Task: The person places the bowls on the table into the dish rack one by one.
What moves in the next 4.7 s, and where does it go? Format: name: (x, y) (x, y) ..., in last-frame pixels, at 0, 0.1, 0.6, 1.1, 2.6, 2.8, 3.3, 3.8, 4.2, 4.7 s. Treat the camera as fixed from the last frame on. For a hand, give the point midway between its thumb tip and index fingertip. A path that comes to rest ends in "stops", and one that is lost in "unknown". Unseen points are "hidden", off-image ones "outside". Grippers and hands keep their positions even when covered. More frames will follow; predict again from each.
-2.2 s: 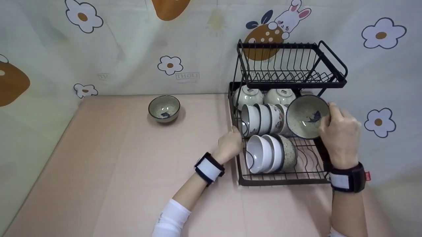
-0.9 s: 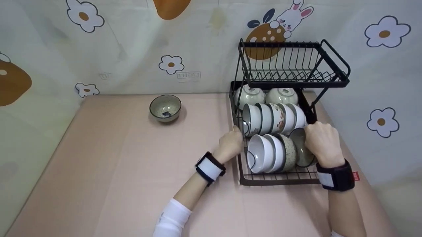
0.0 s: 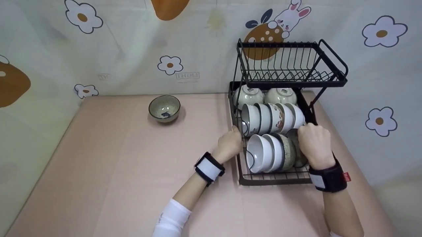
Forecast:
left hand: (232, 135) (232, 135) (233, 135) (234, 135) (193, 111) (181, 108) (154, 113) (153, 115) (154, 117) (156, 113)
right hand: (304, 136) (304, 136) (297, 138) (294, 140) (282, 132) stops

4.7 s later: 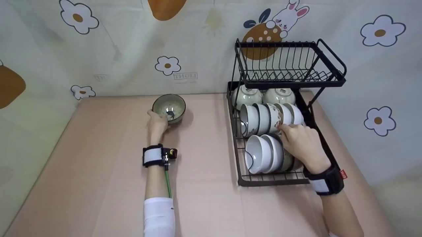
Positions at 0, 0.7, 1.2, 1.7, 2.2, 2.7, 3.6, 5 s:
speckled green bowl with fish motif: (169, 109) (200, 108) (228, 119) (254, 127) (264, 125) (272, 125) (301, 117) (313, 141)
left hand: (153, 114) (186, 110) (213, 117) (237, 123) (245, 121) (253, 124) (234, 132) (232, 133)
right hand: (279, 132) (278, 130) (279, 129) (280, 128) (282, 131) (287, 125) (319, 113) (320, 129)

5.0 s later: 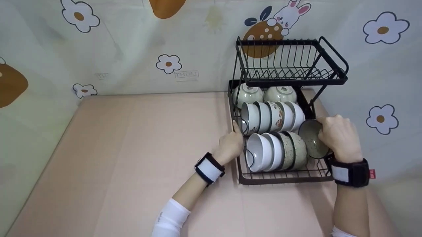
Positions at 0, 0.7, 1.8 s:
speckled green bowl with fish motif: (314, 139) (307, 146) (309, 150)
right hand: (321, 127) (308, 134) (304, 132)

